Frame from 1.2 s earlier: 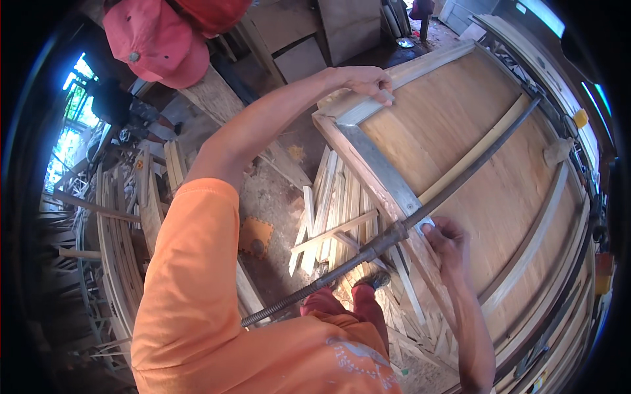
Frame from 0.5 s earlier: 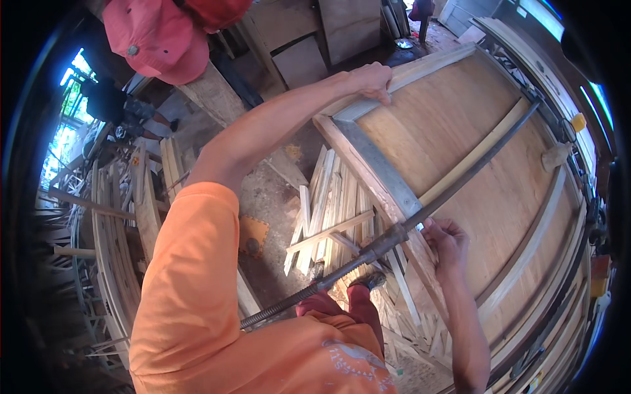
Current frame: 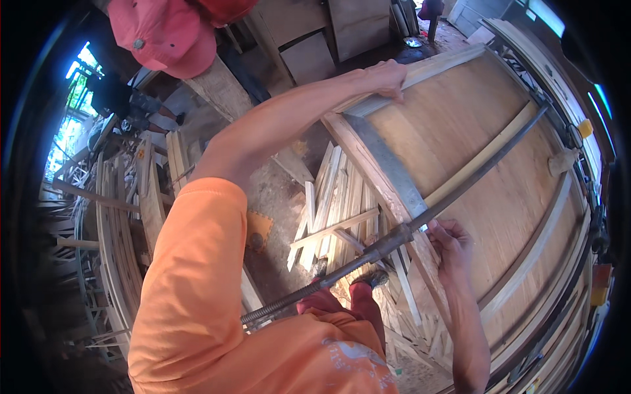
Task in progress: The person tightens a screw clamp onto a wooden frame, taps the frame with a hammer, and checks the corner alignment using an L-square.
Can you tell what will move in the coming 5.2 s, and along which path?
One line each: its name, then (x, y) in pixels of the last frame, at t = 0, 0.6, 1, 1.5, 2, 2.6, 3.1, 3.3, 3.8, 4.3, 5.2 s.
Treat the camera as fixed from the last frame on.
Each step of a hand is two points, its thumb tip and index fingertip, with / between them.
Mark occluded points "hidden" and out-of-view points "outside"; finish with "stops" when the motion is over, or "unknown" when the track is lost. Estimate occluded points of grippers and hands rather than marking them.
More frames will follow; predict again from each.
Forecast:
left hand: (397, 98)/(394, 87) (391, 98)/(390, 82) (363, 103)/(352, 81) (360, 102)/(355, 95) (356, 106)/(360, 98) (352, 105)/(363, 92) (350, 119)/(362, 121) (353, 120)/(364, 121) (353, 90)/(356, 77) (350, 101)/(341, 95) (351, 102)/(342, 95)
right hand: (435, 220)/(435, 223) (431, 220)/(433, 222) (430, 221)/(430, 222) (453, 199)/(450, 202) (378, 90)/(386, 103) (450, 218)/(448, 218) (447, 192)/(447, 188) (419, 185)/(422, 185) (419, 173)/(419, 171) (401, 176)/(398, 167) (395, 106)/(398, 103)

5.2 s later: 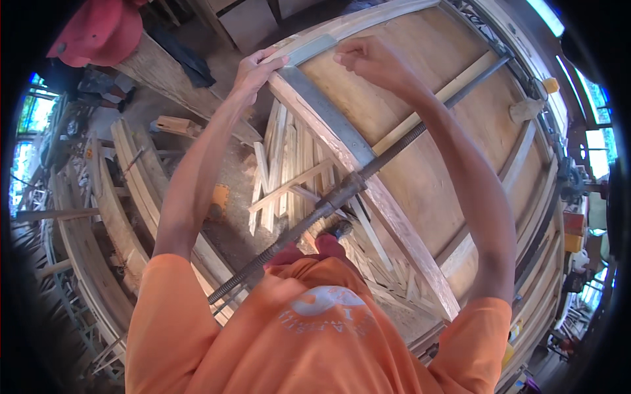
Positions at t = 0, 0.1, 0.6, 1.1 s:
metal L-square: (319, 102) (316, 98) (309, 91) (311, 91)
right hand: (334, 54)/(338, 52) (322, 50)/(328, 37) (335, 33)/(345, 22) (328, 40)/(338, 43)

